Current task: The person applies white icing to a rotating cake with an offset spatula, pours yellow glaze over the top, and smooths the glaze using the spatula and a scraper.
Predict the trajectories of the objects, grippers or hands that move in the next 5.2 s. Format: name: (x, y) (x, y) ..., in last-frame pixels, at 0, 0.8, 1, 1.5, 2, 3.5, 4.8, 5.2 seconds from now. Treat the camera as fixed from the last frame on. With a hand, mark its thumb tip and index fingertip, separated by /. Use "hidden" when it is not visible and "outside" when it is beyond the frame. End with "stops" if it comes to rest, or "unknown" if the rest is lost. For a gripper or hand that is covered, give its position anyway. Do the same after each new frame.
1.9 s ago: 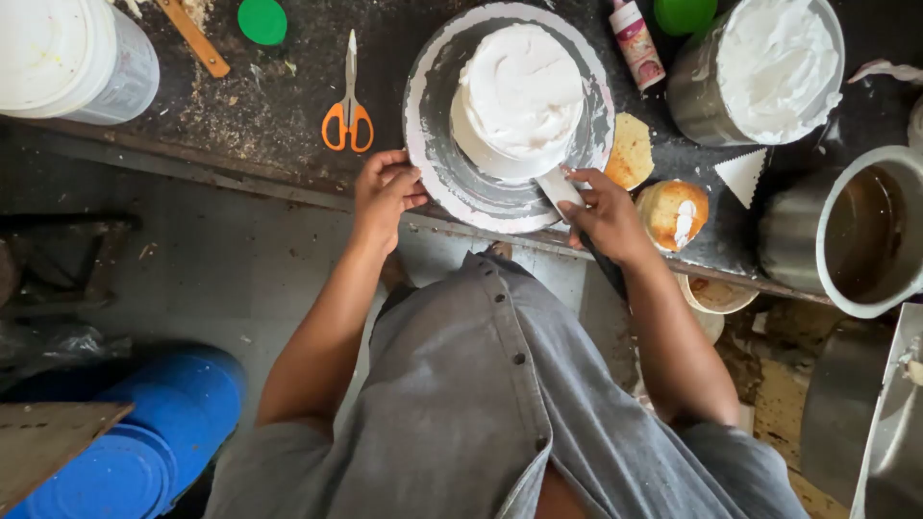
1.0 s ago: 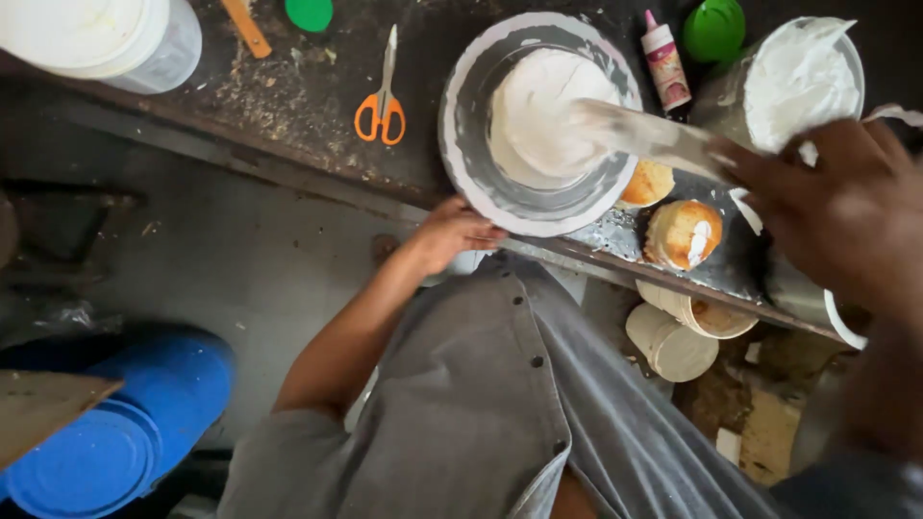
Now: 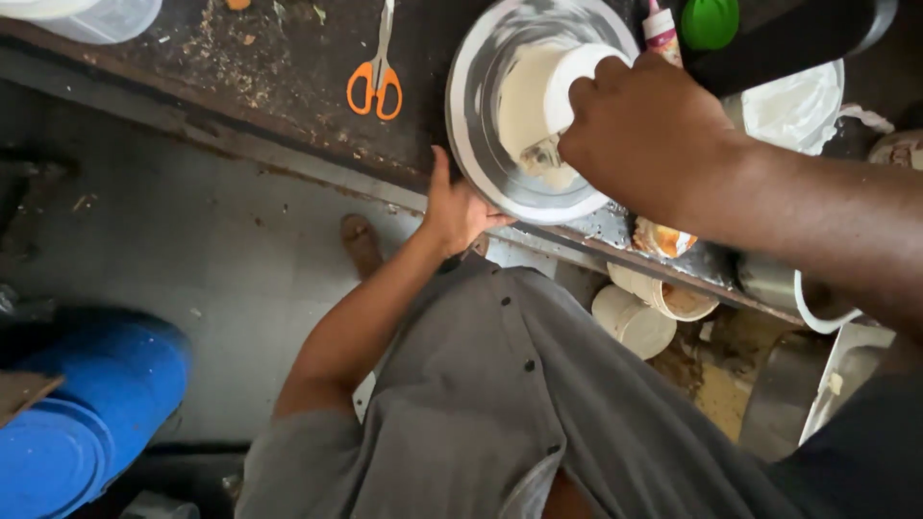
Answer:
long black-handled icing spatula: (671, 87) (662, 103) (668, 82) (684, 44) (701, 96) (655, 56) (667, 83) (677, 70)
left hand: (421, 142)/(493, 150) (413, 129)/(492, 138) (401, 99)/(483, 118) (421, 122)/(491, 132) (411, 115)/(486, 127) (419, 132)/(498, 148) (400, 128)/(478, 133) (394, 115)/(479, 121)
right hand: (629, 161)/(618, 152) (626, 167)/(615, 158) (619, 132)/(616, 125) (625, 119)/(612, 109) (638, 144)/(640, 135) (614, 133)/(606, 123) (628, 156)/(613, 144) (629, 148)/(616, 139)

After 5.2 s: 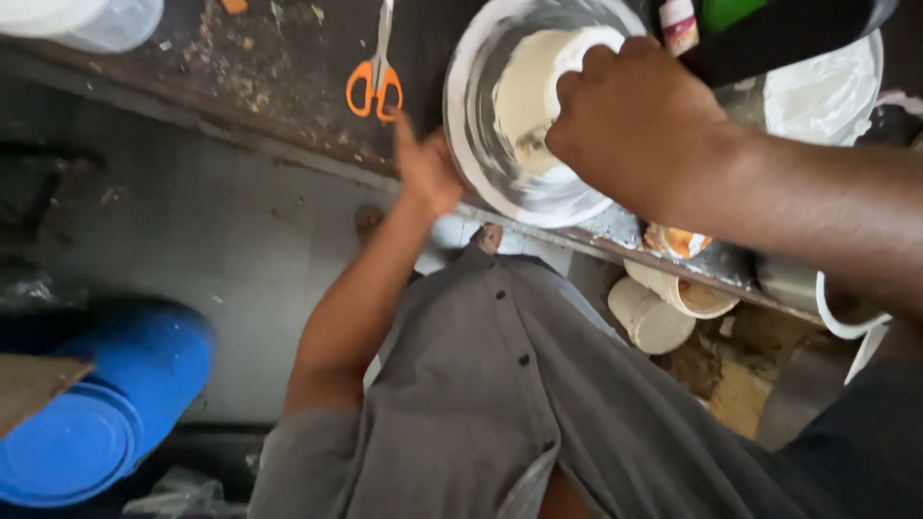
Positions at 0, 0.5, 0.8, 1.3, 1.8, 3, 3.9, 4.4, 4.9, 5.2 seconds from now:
long black-handled icing spatula: (671, 75) (669, 80) (667, 25) (651, 59) (644, 59) (668, 80) (669, 86) (667, 74) (660, 54) (656, 73)
left hand: (387, 114)/(475, 118) (400, 101)/(481, 116) (399, 103)/(484, 113) (406, 122)/(486, 141) (398, 114)/(480, 144) (419, 125)/(484, 123) (395, 115)/(480, 117) (438, 112)/(476, 103) (423, 118)/(483, 119) (411, 125)/(491, 143)
right hand: (620, 158)/(606, 147) (617, 157)/(611, 150) (597, 94)/(597, 93) (615, 158)/(595, 142) (608, 145)/(594, 128) (622, 165)/(607, 157) (627, 169)/(612, 161) (618, 146)/(610, 136) (609, 140)/(600, 128) (605, 160)/(591, 142)

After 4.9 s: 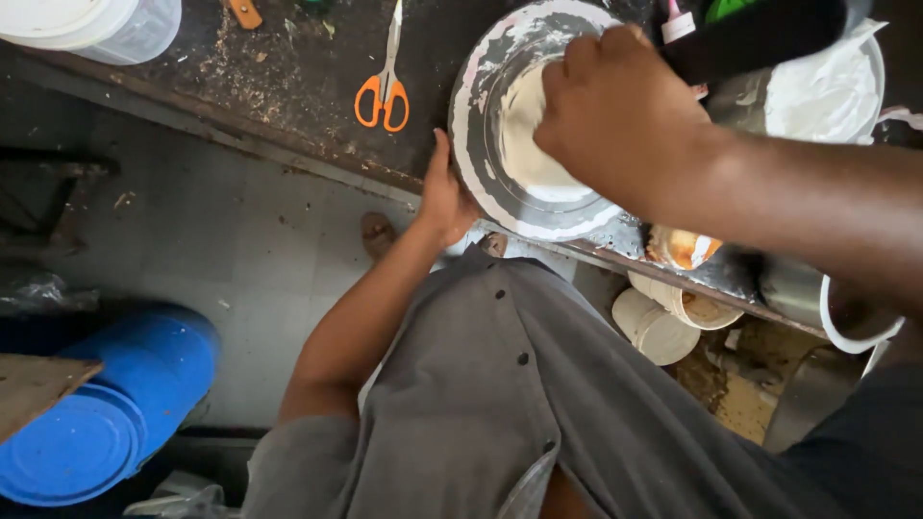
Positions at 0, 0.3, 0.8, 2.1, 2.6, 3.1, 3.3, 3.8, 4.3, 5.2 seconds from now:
white frosted cake: (549, 125) (548, 125) (551, 120) (570, 110) (563, 116) (560, 111) (559, 111) (557, 115) (555, 120) (559, 108)
long black-handled icing spatula: (659, 69) (655, 88) (658, 94) (678, 106) (682, 118) (662, 97) (677, 86) (680, 92) (675, 116) (802, 220)
left hand: (430, 128)/(488, 129) (418, 134)/(496, 153) (434, 148)/(501, 172) (392, 110)/(484, 115) (396, 114)/(486, 118) (396, 106)/(486, 113) (409, 121)/(494, 131) (412, 142)/(495, 162) (393, 119)/(469, 105) (418, 119)/(463, 114)
right hand: (609, 152)/(601, 140) (605, 171)/(592, 154) (608, 168)/(596, 154) (625, 178)/(616, 174) (626, 187)/(616, 182) (595, 156)/(595, 148) (609, 152)/(600, 144) (621, 152)/(611, 140) (624, 183)/(605, 173) (745, 228)/(740, 203)

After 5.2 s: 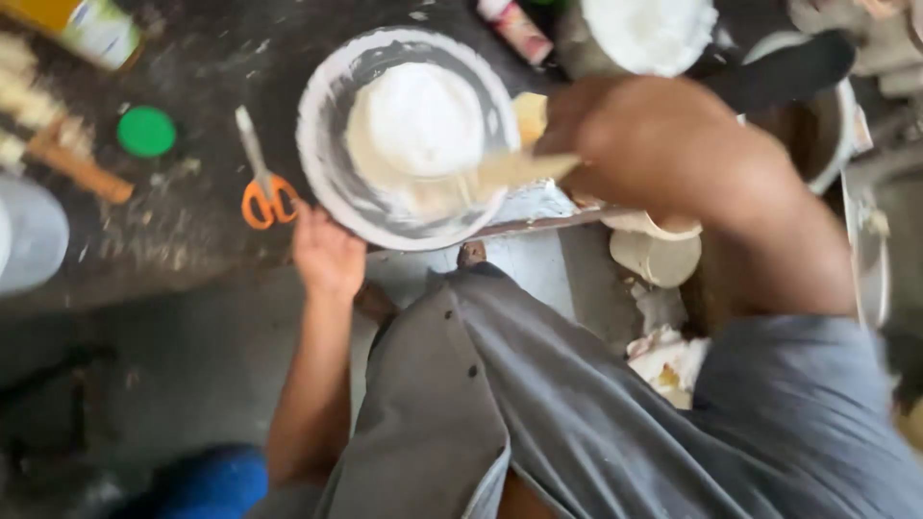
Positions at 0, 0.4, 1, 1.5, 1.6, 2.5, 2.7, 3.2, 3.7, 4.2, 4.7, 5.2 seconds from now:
long black-handled icing spatula: (606, 147) (673, 147) (695, 215) (677, 139) (644, 150) stops
white triangular serrated scraper: hidden (676, 115) (676, 115) (676, 115) (686, 111) (730, 126) (703, 148) (518, 165) (503, 220) (507, 211) stops
left hand: (296, 205)/(337, 179) (303, 167)/(326, 151) (311, 224)/(322, 208) (365, 249)/(339, 241) (375, 254)/(343, 247) (342, 242)/(308, 239) (307, 152)/(298, 144) (433, 284)/(435, 281) (385, 246)/(392, 244) (396, 269)/(402, 265) (323, 220)/(329, 228) (421, 281)/(427, 279)
right hand: (580, 171)/(565, 152) (644, 149)/(651, 144) (669, 211)/(658, 218) (656, 141)/(653, 121) (646, 135)/(643, 111) (685, 143)/(696, 143) (672, 165)/(674, 157) (515, 185)/(514, 176) (480, 235)/(486, 213) stops

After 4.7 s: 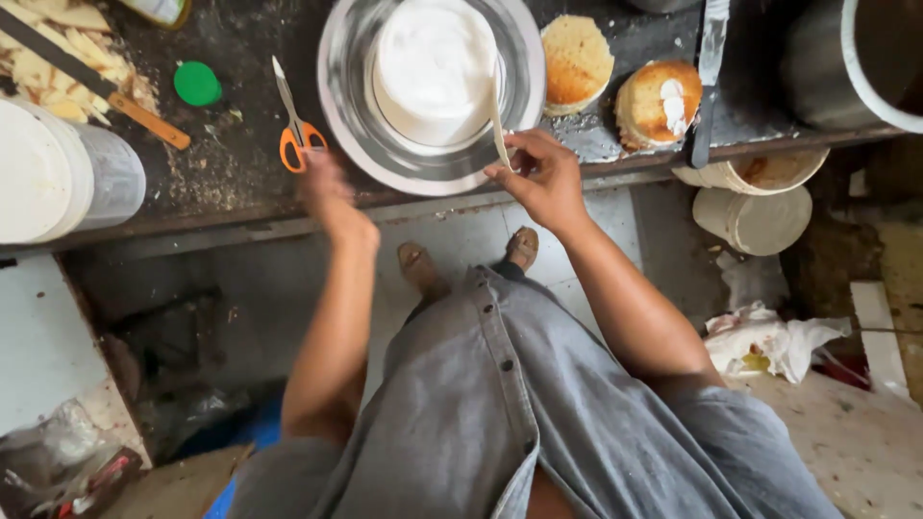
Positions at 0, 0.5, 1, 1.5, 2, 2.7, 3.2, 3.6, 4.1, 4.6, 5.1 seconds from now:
white triangular serrated scraper: (498, 123) (495, 120) (500, 124) (493, 124) (494, 124) (487, 130) (670, 13) (628, 23) (506, 92) (490, 124) (489, 128)
left hand: (347, 159)/(355, 168) (447, 223)/(454, 222) (375, 164)/(391, 176) (413, 193)/(424, 196) (403, 191)/(410, 186) (441, 218)/(447, 210) (381, 172)/(386, 172) (312, 76)/(291, 70) (449, 224)/(451, 222) (314, 121)/(315, 119) (337, 131)/(336, 129)
right hand: (488, 174)/(498, 144) (487, 169)/(496, 138) (493, 169)/(498, 141) (490, 175)/(496, 145) (492, 174)/(496, 144) (495, 181)/(497, 155) (684, 79)/(685, 52) (653, 70)/(650, 45) (522, 132)/(525, 111) (491, 171)/(498, 139) (484, 177)/(496, 142)

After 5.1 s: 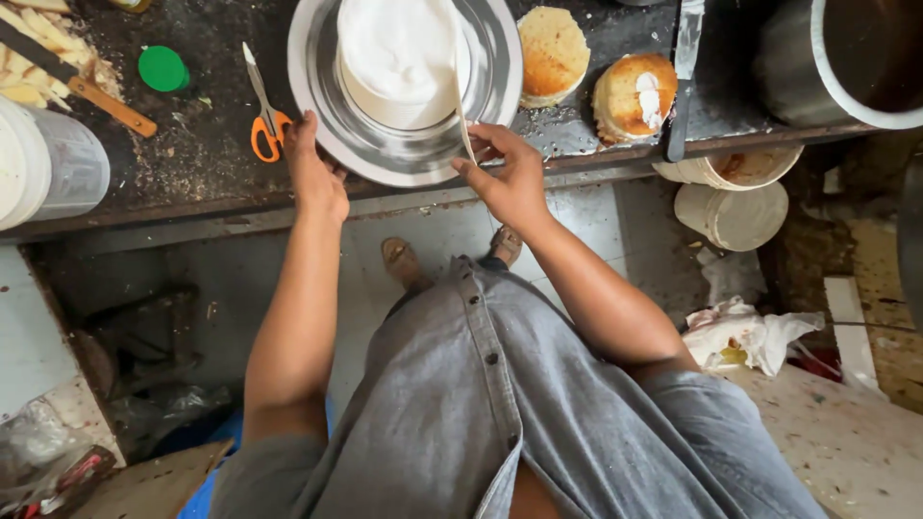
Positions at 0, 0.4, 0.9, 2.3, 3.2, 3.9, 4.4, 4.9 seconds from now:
white frosted cake: (401, 58) (408, 57) (398, 58) (423, 54) (423, 54) (423, 54) (423, 54) (407, 49)
long black-handled icing spatula: (685, 66) (685, 66) (685, 66) (765, 38) (851, 79) outside (687, 92) (545, 54)
white triangular serrated scraper: (463, 115) (460, 196) (629, 52) (738, 8) stops
left hand: (308, 117)/(308, 115) (312, 124)/(312, 121) (397, 174)/(397, 177) (579, 175)/(580, 173) (622, 204)/(612, 179) (688, 172)/(649, 156) (573, 190)/(548, 179) (354, 142)/(335, 142)
right hand: (458, 165)/(469, 130) (491, 209)/(485, 203) (643, 107)/(646, 76) (669, 121)/(702, 88) outside (777, 27)/(778, 29) outside (578, 115)/(576, 82)

